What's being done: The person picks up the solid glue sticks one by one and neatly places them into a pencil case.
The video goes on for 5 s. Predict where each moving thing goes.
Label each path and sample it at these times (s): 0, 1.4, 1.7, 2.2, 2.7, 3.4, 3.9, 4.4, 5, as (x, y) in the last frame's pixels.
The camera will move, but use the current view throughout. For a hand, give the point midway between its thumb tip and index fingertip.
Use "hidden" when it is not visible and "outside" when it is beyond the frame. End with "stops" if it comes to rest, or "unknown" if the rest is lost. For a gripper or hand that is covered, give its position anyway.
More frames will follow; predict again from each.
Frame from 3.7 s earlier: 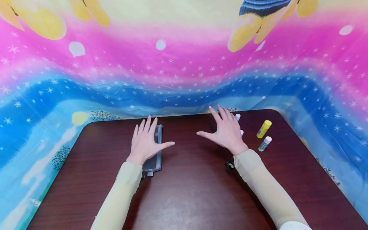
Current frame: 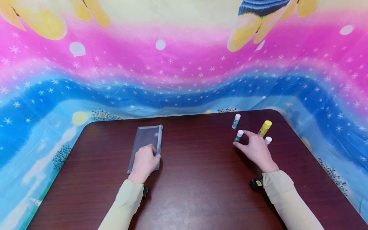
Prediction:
gray mesh pencil case: (148, 146) (150, 145) (151, 144) (153, 143) (154, 142) stops
white and green glue stick: (239, 136) (238, 137) (237, 137) (236, 136) (233, 134) (228, 131) (223, 127) (216, 125) (205, 122)
left hand: (158, 154) (160, 152) (161, 151) (162, 149) stops
right hand: (241, 138) (242, 140) (242, 140) (240, 139) (236, 136) (232, 133) (226, 130) (219, 127) (208, 124)

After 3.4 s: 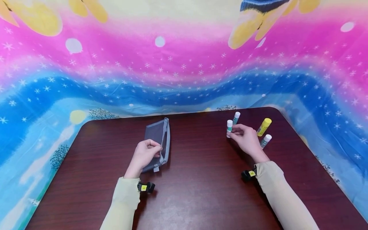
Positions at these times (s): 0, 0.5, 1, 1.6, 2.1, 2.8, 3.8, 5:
white and green glue stick: (229, 129) (224, 126) (217, 124) (206, 120) (197, 120) (187, 121) (176, 128) (173, 133)
right hand: (232, 131) (226, 128) (219, 126) (208, 123) (199, 122) (189, 123) (178, 129) (175, 133)

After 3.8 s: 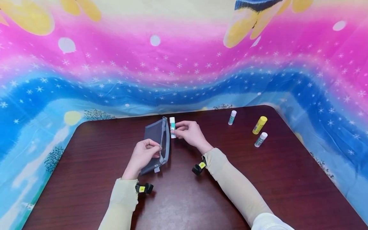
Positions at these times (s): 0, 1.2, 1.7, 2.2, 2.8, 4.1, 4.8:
white and green glue stick: (173, 127) (170, 132) (168, 137) (148, 138) (148, 137) (148, 134) (148, 134)
right hand: (174, 129) (172, 133) (171, 133) (172, 133) (175, 129) (183, 126) (191, 121)

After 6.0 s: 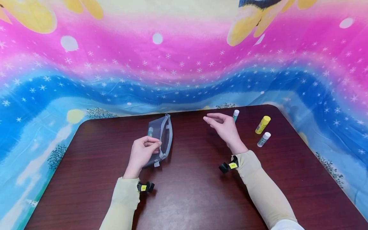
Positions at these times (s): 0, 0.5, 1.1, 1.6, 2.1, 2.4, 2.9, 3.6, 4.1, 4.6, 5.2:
right hand: (208, 116) (217, 116) (231, 114) (242, 113) (252, 112) (259, 113) (267, 115) (272, 122) (270, 127) (267, 131) (264, 137)

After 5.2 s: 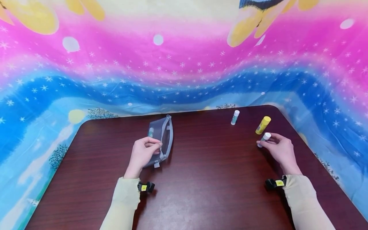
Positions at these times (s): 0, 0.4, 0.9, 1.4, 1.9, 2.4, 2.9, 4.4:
white and green glue stick: (264, 140) (264, 140) (265, 138) (265, 137) (262, 136) (260, 134) (256, 132) (241, 126)
right hand: (264, 138) (264, 141) (264, 140) (266, 138) (263, 137) (261, 135) (258, 133) (243, 127)

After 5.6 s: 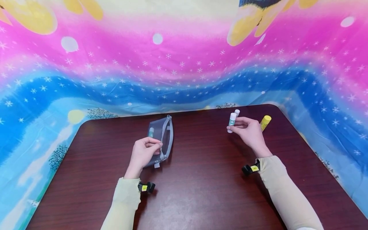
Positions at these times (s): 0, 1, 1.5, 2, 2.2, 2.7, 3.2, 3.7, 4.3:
white and green glue stick: (231, 123) (217, 120) (210, 119) (203, 120) (199, 120) (189, 121) (183, 124) (178, 127) (174, 130)
right hand: (233, 123) (218, 121) (211, 121) (203, 121) (199, 121) (190, 122) (184, 125) (180, 127) (175, 131)

